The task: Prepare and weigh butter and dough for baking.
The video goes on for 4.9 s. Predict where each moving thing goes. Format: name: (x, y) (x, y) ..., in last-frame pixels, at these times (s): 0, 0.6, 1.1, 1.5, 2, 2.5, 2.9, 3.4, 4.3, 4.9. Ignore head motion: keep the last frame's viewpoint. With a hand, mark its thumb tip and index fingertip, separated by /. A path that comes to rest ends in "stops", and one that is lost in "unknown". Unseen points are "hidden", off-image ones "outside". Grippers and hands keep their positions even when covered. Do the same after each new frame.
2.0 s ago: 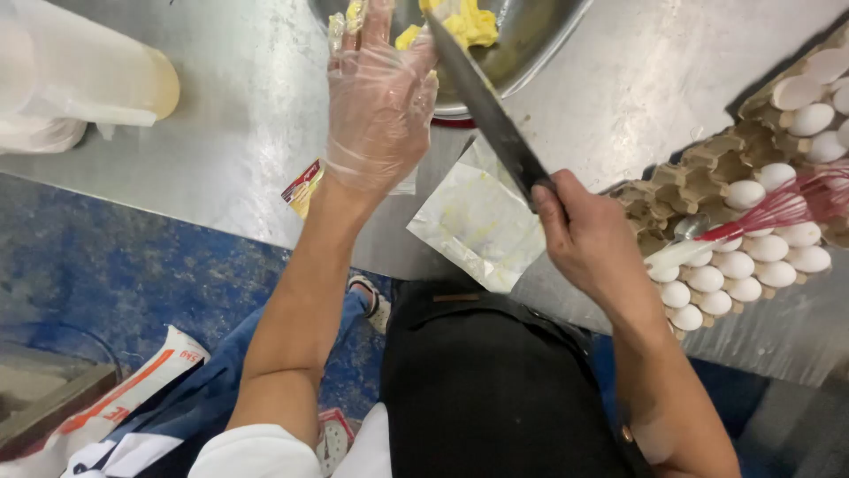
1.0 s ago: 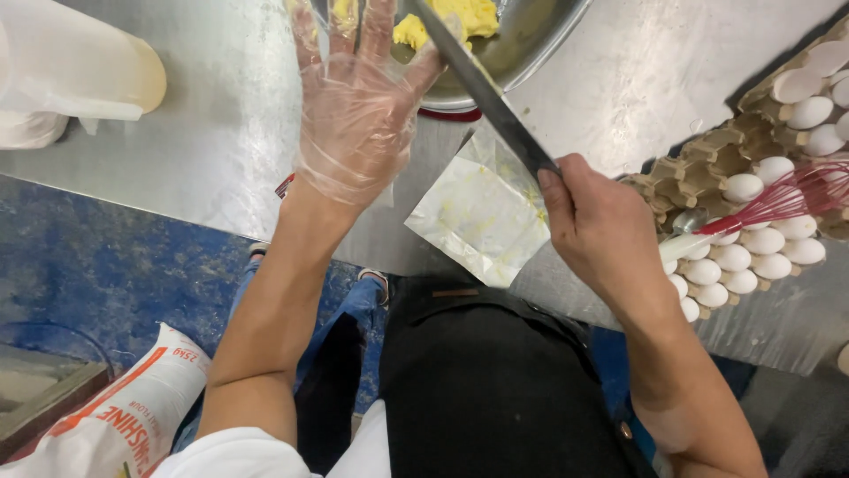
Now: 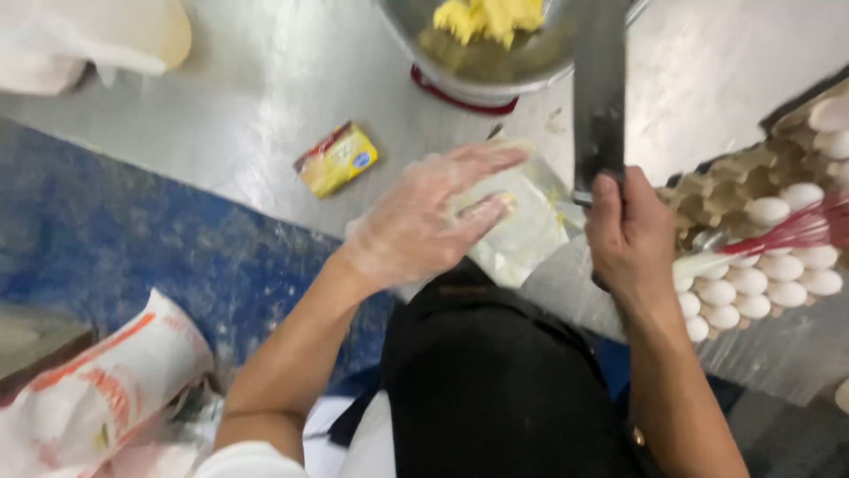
long steel kitchen knife: (600, 113) (572, 261) (558, 249) (554, 220) (541, 216) (533, 226) (527, 259) (550, 277) (521, 259) (495, 269)
empty white butter wrapper: (520, 223) (509, 198) (510, 200) (515, 205) (515, 207) (512, 208) (517, 210) (509, 204) (509, 203) (517, 201)
left hand: (504, 203)/(523, 148) (502, 254)/(524, 219) (495, 256)/(521, 220) (476, 193)/(482, 156) (462, 185)/(484, 162) (456, 183)/(482, 143) (459, 189)/(489, 148) (507, 225)/(548, 177) (523, 187)/(536, 181) (535, 194)/(548, 185)
right hand: (601, 179)/(596, 195) (574, 300)/(581, 308) (565, 292)/(571, 301) (559, 262)/(567, 271) (556, 257)/(566, 264) (548, 264)/(557, 269) (543, 305)/(553, 309) (571, 318)/(578, 325) (541, 293)/(545, 305) (517, 301)/(523, 307)

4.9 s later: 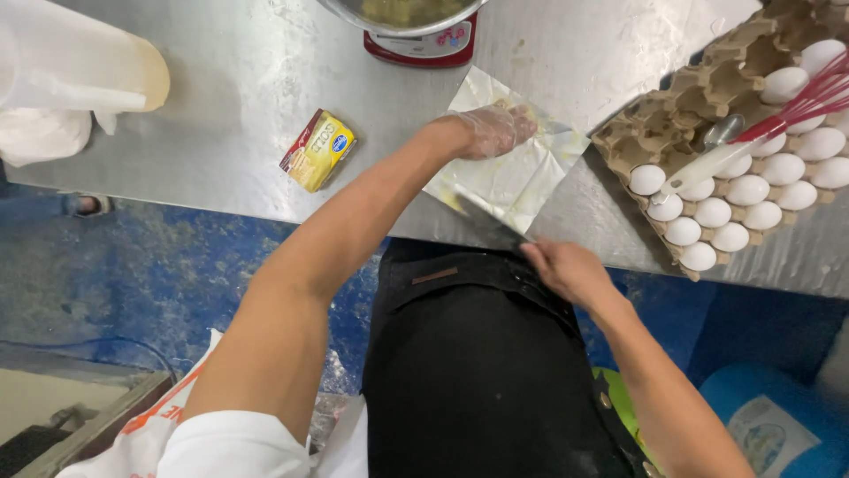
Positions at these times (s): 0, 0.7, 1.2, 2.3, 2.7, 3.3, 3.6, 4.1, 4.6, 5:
long steel kitchen knife: (496, 226) (535, 164) (505, 156) outside outside outside (542, 7) (548, 164) (572, 114) (848, 101)
empty white butter wrapper: (504, 153) (486, 151) (484, 155) (483, 162) (483, 162) (483, 162) (483, 162) (483, 162) (482, 151) (664, 139)
left hand: (518, 139)/(532, 129) (516, 224)/(517, 174) (498, 237)/(507, 192) outside outside outside outside (436, 144)/(424, 121) (514, 188)/(510, 158) (473, 231)/(455, 206)
right hand: (524, 252)/(535, 259) (554, 197)/(563, 212) (531, 182)/(544, 202) (531, 74)/(545, 98) (500, 26)/(520, 52) (539, 10)/(543, 53) (567, 55)/(570, 94) (565, 220)/(578, 226) (548, 163)/(571, 148) (758, 150)/(789, 139)

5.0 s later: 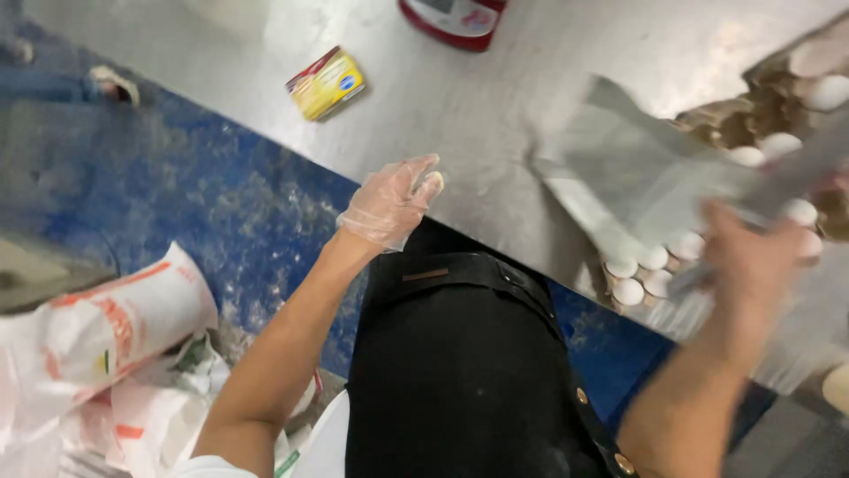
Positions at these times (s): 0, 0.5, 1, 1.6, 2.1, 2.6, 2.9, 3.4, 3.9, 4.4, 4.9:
long steel kitchen knife: (789, 179) (848, 199) (819, 195) (742, 207) stops
empty white butter wrapper: (637, 173) (744, 188) (741, 197) (727, 198) stops
butter block in gold foil wrapper: (326, 84) (337, 69) (321, 37) (492, 113) (504, 147) (499, 153) (497, 150) (504, 146) (506, 154) stops
left hand: (437, 183)/(431, 159) (359, 96)/(333, 37) (342, 33)/outside (483, 78)/(526, 106) (491, 151)/(503, 103) (480, 143)/(487, 138) (487, 140)/(481, 140) (508, 134)/(482, 136) (485, 124)/(481, 130) (522, 147)/(501, 119) (514, 137)/(482, 131)
right hand: (708, 204)/(740, 207) (798, 235)/(821, 225) (721, 238)/(762, 238) (685, 206)/(719, 193) (510, 172)/(543, 133) (499, 174)/(522, 128) (506, 161)/(518, 136) (513, 156)/(522, 152) (534, 158)/(535, 168) (530, 161)/(524, 173) (526, 157)/(519, 178)

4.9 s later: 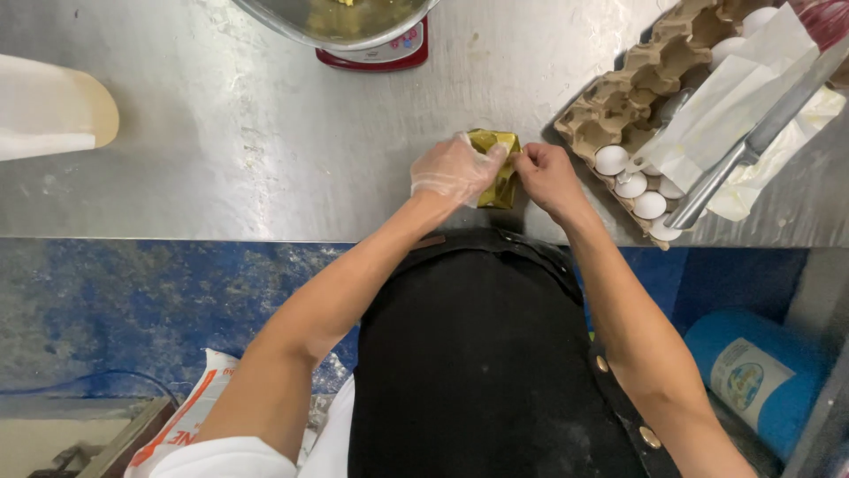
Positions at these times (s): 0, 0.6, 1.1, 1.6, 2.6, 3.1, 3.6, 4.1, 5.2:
butter block in gold foil wrapper: (495, 169) (480, 158) (480, 160) (477, 163) (500, 131) (488, 137) (484, 145) (477, 149) (475, 138)
left hand: (498, 145)/(460, 148) (429, 139)/(422, 145) (439, 146)/(438, 121) (418, 131)/(416, 134) (455, 139)/(440, 118) (449, 193)/(448, 177) (453, 186)/(449, 179) (431, 173)/(419, 202) (399, 176)/(399, 176)
right hand: (514, 152)/(515, 174) (534, 156)/(531, 167) (522, 149)/(521, 131) (538, 131)/(544, 146) (538, 152)/(557, 132) (527, 181)/(528, 176) (533, 187)/(526, 177) (522, 189)/(527, 223) (508, 206)/(520, 214)

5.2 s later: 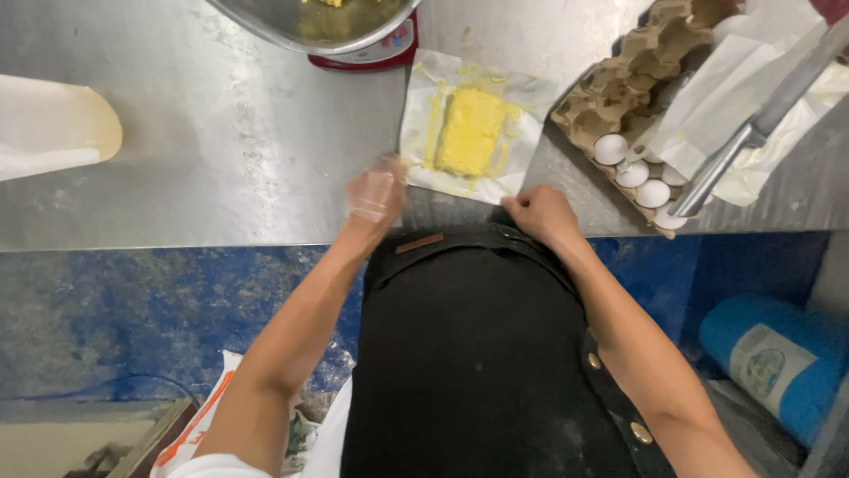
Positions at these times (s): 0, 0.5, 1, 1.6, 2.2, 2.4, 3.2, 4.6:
long steel kitchen knife: (765, 119) (790, 83) (836, 121) (802, 48) (543, 138) (535, 126) (508, 121) (501, 119)
butter block in gold foil wrapper: (471, 131) (419, 137) (444, 132) (436, 163) (463, 127) (472, 122) (475, 119) (472, 113)
left hand: (396, 173)/(396, 173) (423, 154)/(400, 106) (480, 164)/(458, 90) (693, 395)/(687, 253) (464, 165)/(445, 113) (476, 161)/(470, 110) (475, 155)/(487, 111) (474, 150)/(485, 107)
right hand: (507, 199)/(520, 206) (732, 145)/(797, 101) (786, 154)/outside (713, 145)/(749, 123) (561, 199)/(567, 149) (558, 206)/(557, 151) (546, 199)/(528, 145) (543, 200)/(521, 144)

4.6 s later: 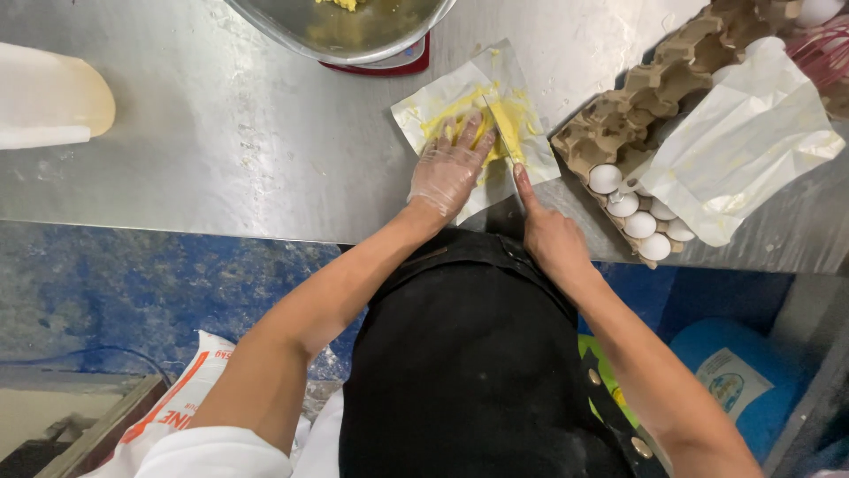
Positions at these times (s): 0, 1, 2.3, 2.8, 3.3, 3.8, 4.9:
long steel kitchen knife: (505, 143) (507, 149) (510, 151) (503, 154) (495, 150) (509, 161) (496, 157)
left hand: (475, 168)/(490, 128) (472, 168)/(485, 131) (477, 171)/(483, 131) (483, 169)/(481, 132) (483, 168)/(482, 134) (481, 165)/(483, 133) (479, 168)/(466, 129)

